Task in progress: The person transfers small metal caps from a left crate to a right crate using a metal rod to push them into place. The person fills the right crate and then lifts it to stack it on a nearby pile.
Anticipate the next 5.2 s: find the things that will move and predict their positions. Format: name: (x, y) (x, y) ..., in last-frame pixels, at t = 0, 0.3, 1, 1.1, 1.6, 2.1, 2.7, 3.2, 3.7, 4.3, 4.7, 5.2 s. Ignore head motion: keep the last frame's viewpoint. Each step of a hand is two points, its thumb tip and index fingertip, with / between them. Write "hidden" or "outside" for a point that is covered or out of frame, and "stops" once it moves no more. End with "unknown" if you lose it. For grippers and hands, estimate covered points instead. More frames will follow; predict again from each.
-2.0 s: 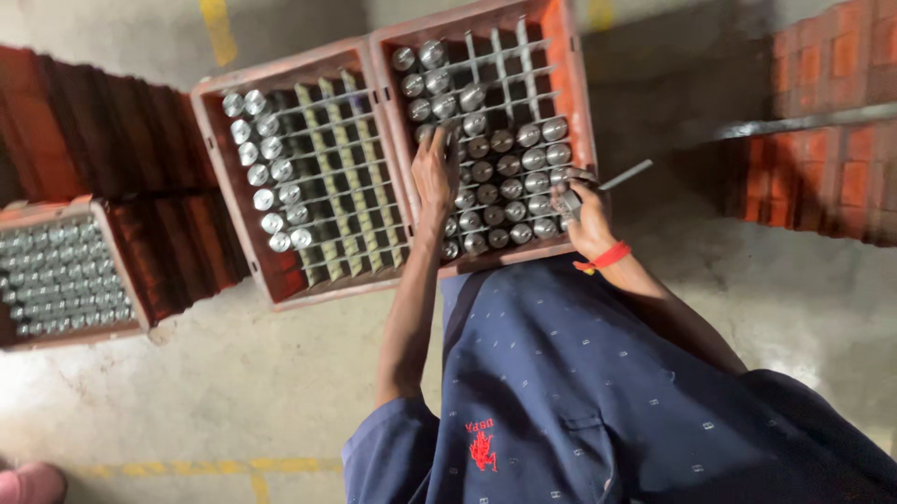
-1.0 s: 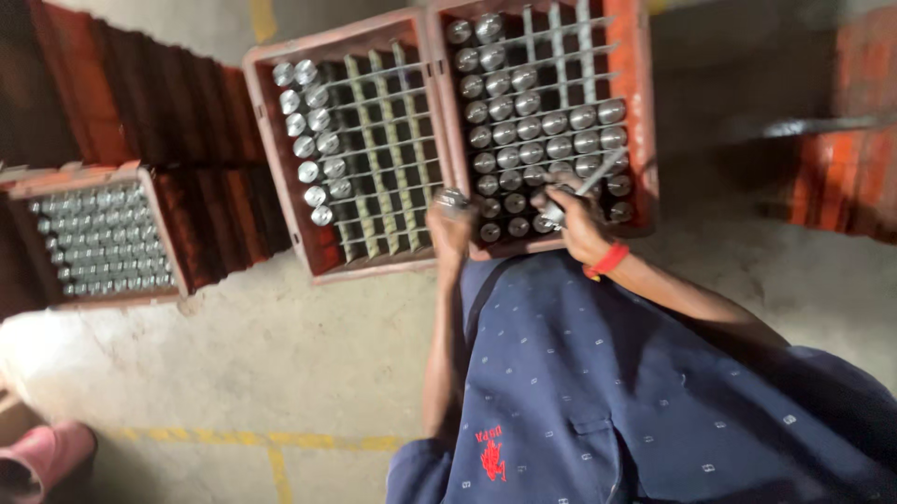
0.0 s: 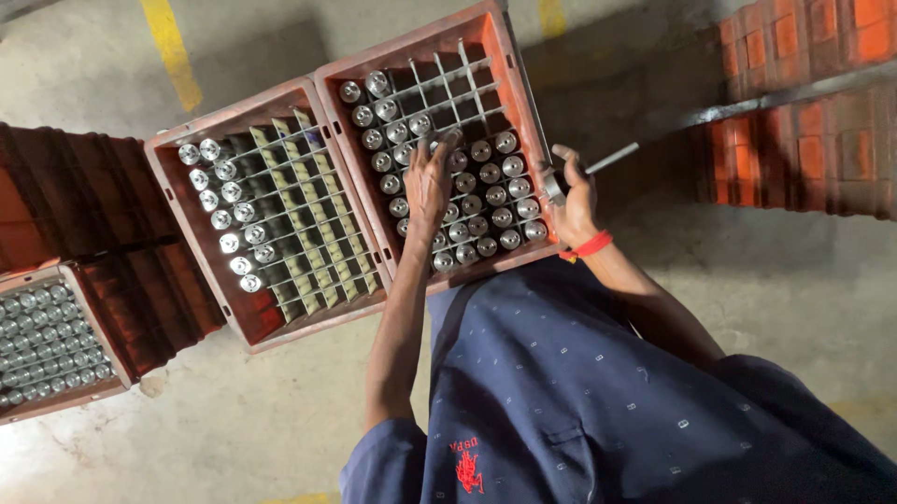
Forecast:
metal gauge tool with long rod: (586, 171) (583, 181) (483, 218) (478, 219) (479, 210) (516, 197) (572, 170) (504, 197) (442, 221) (483, 209) (591, 155) (577, 189)
shiny metal cylinder cap: (251, 283) (251, 283) (232, 304) (262, 295) (447, 255) (485, 245) (476, 126) stops
shiny metal cylinder cap: (264, 253) (264, 253) (264, 253) (264, 253) (264, 253) (264, 253) (264, 253) (263, 251) (288, 265) (465, 250) (481, 153) (499, 117)
left hand: (447, 150)/(447, 126) (388, 215)/(381, 200) (230, 307)/(207, 307) (282, 288)/(265, 285) (455, 266)/(440, 246) (502, 257)/(490, 238) (468, 172)/(461, 154) (268, 245)/(234, 240) (304, 255)/(293, 268) (476, 257)/(464, 241) (487, 162)/(469, 132) (332, 223)/(315, 215)
right hand: (574, 154)/(556, 150) (570, 161)/(551, 161) (453, 248)/(449, 232) (445, 242)/(442, 236) (452, 245)/(448, 217) (500, 247)/(482, 215) (545, 185)/(550, 177) (490, 219)/(492, 208) (428, 258)/(418, 231) (470, 252)/(461, 223) (557, 175)/(555, 168) (548, 208)/(549, 203)

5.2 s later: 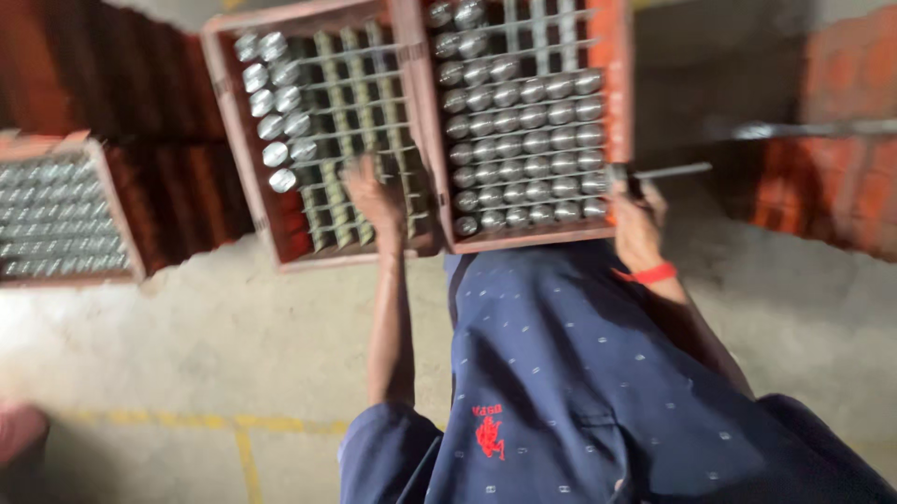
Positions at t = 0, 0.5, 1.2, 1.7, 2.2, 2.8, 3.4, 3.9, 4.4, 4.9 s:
metal gauge tool with long rod: (653, 175) (562, 171) (533, 186) (608, 171) (672, 160) (601, 181) (526, 182) (533, 192) (679, 141) (655, 175)
shiny metal cylinder cap: (282, 181) (277, 182) (490, 226) (551, 214) (525, 74) (529, 64) stops
shiny metal cylinder cap: (303, 150) (303, 150) (303, 150) (303, 150) (303, 150) (303, 150) (314, 199) (492, 227) (526, 122) (558, 60)
left hand: (392, 157)/(376, 144) (278, 190)/(247, 180) (500, 237)/(491, 217) (570, 231)/(572, 210) (536, 77)/(543, 39) (311, 157)/(271, 143) (332, 188)/(335, 185) (494, 235)/(491, 214) (548, 130)/(519, 107) (486, 124)/(483, 94)
right hand: (617, 188)/(619, 183) (528, 193)/(529, 175) (504, 229)/(501, 196) (582, 210)/(577, 184) (638, 173)/(639, 161) (571, 199)/(575, 176) (496, 213)/(498, 187) (505, 229)/(504, 194) (636, 160)/(641, 139) (615, 193)/(618, 174)

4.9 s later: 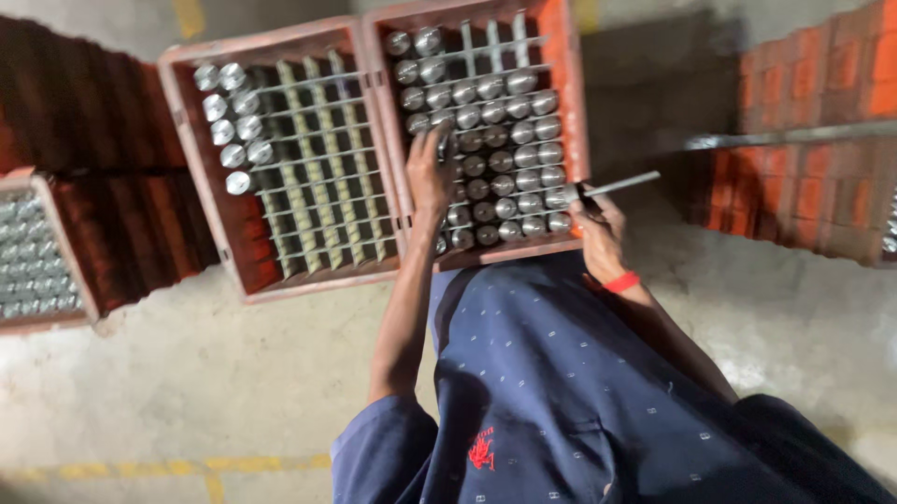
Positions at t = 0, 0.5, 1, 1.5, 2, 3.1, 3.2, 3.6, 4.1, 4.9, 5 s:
metal gauge tool with long rod: (610, 188) (544, 188) (476, 196) (526, 193) (633, 173) (515, 199) (502, 193) (536, 197) (628, 154) (542, 199) (528, 202)
shiny metal cylinder cap: (238, 182) (237, 183) (381, 220) (489, 235) (533, 85) (539, 78) stops
shiny metal cylinder cap: (259, 151) (259, 151) (259, 151) (259, 151) (259, 151) (306, 192) (389, 203) (490, 230) (459, 85) (455, 67) (455, 67)
left hand: (449, 145)/(445, 118) (238, 184)/(208, 172) (391, 225)/(382, 215) (503, 252)/(497, 231) (546, 98)/(554, 60) (327, 179)/(317, 189) (407, 206)/(400, 201) (503, 243)/(498, 222) (476, 86)/(460, 46) (233, 145)/(197, 135) (232, 163)/(197, 155)
right hand: (575, 206)/(576, 188) (511, 209)/(513, 187) (453, 235)/(451, 208) (508, 235)/(499, 207) (598, 192)/(600, 174) (488, 227)/(485, 206) (475, 225)/(474, 200) (512, 237)/(506, 205) (594, 172)/(591, 162) (508, 222)/(506, 205) (498, 226)/(497, 211)

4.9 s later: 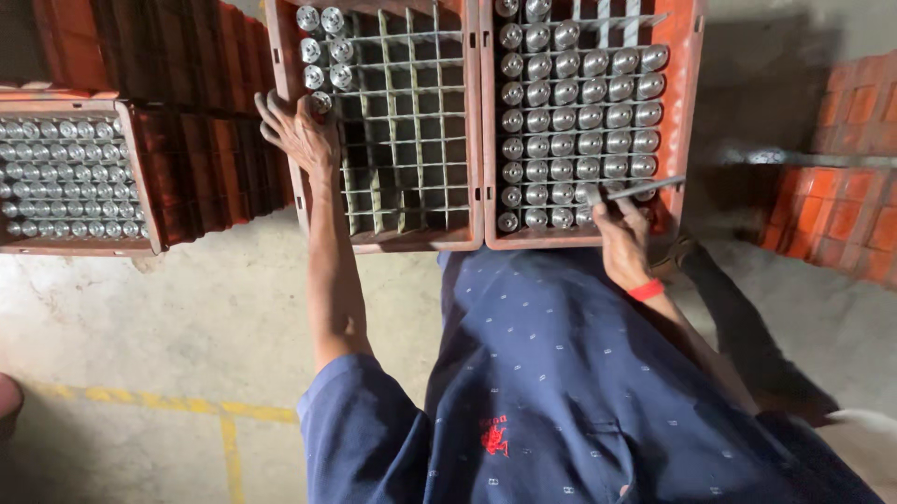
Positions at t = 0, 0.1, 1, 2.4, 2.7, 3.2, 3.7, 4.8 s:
metal gauge tool with long rod: (638, 189) (625, 190) (612, 185) (626, 198) (583, 176) (616, 198) (732, 175) (616, 202)
shiny metal cylinder cap: (320, 102) (317, 110) (552, 225) (564, 11) stops
shiny metal cylinder cap: (341, 76) (341, 76) (341, 76) (327, 86) (418, 150) (549, 229) (573, 57) (586, 40)
shiny metal cylinder cap: (314, 77) (314, 77) (314, 77) (314, 77) (314, 77) (314, 77) (314, 77) (308, 123)
left hand: (332, 92)/(301, 76) (330, 110)/(299, 96) (580, 240)/(573, 216) (348, 92)/(312, 75) (459, 146)/(444, 156) (565, 242)/(563, 222) (598, 69)/(599, 17) (302, 139)/(295, 96)
right hand: (596, 209)/(596, 191) (587, 212)/(588, 196) (585, 229)/(579, 197) (590, 214)/(593, 195) (549, 209)/(548, 180) (588, 235)/(583, 201) (684, 189)/(692, 168) (572, 221)/(576, 201)

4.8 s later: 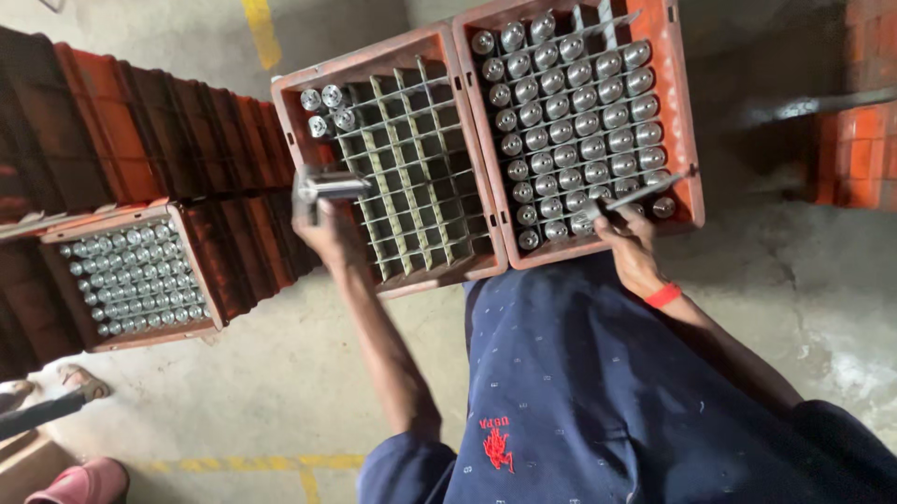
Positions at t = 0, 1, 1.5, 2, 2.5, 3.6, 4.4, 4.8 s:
metal gauge tool with long rod: (638, 195) (746, 136) (736, 180) (664, 198) (605, 179) (742, 164) (658, 201) (598, 176)
shiny metal cylinder cap: (331, 186) (567, 137) (567, 17) stops
shiny metal cylinder cap: (343, 118) (343, 118) (343, 118) (342, 118) (460, 193) (592, 43) (603, 37) (603, 37)
shiny metal cylinder cap: (318, 126) (318, 126) (318, 126) (318, 126) (318, 126) (318, 126) (312, 130) (481, 199)
left hand: (327, 203)/(315, 167) (605, 144)/(573, 115) (569, 108)/(567, 82) (360, 105)/(324, 90) (490, 188)/(481, 193) (617, 48)/(637, 7) (321, 127)/(288, 119) (513, 188)/(494, 199)
right hand: (597, 222)/(596, 201) (697, 156)/(696, 143) (695, 196)/(695, 180) (631, 219)/(634, 201) (577, 218)/(573, 188) (701, 183)/(703, 166) (621, 224)/(625, 203) (570, 214)/(566, 187)

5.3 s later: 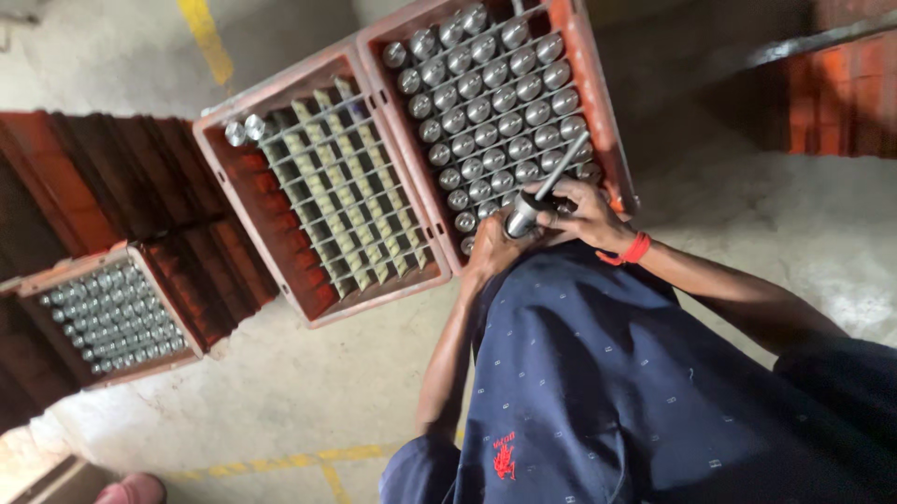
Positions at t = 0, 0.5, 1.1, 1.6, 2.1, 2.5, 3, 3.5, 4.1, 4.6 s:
metal gauge tool with long rod: (554, 175) (668, 152) (612, 181) (572, 197) (529, 195) (641, 133) (685, 157) (623, 207) (555, 210) (582, 235)
shiny metal cylinder cap: (520, 220) (500, 13) (500, 5) (500, 5) (500, 5) (500, 5) (500, 5) (500, 5) hidden hidden
shiny metal cylinder cap: (255, 127) (255, 127) (255, 127) (253, 181) (495, 235) (517, 174) (535, 24) (535, 24) (535, 24) hidden
shiny metal cylinder cap: (235, 133) (235, 133) (235, 133) (235, 133) (235, 133) (235, 133) (235, 133) (234, 134) (370, 211) (532, 257)
left hand: (536, 232)/(525, 210) (512, 20)/outside (265, 127)/(220, 122) (243, 201)/(223, 181) (511, 250)/(501, 231) (545, 180)/(519, 161) (507, 59)/(507, 31) (244, 131)/(205, 124) (390, 211)/(381, 219) (543, 273)/(539, 246)
right hand: (540, 219)/(529, 191) (625, 171)/(629, 153) (577, 204)/(580, 182) (537, 221)/(539, 201) (509, 238)/(503, 205) (600, 169)/(602, 142) (646, 171)/(652, 157) (592, 219)/(596, 203) (522, 239)/(523, 213) (550, 272)/(547, 238)

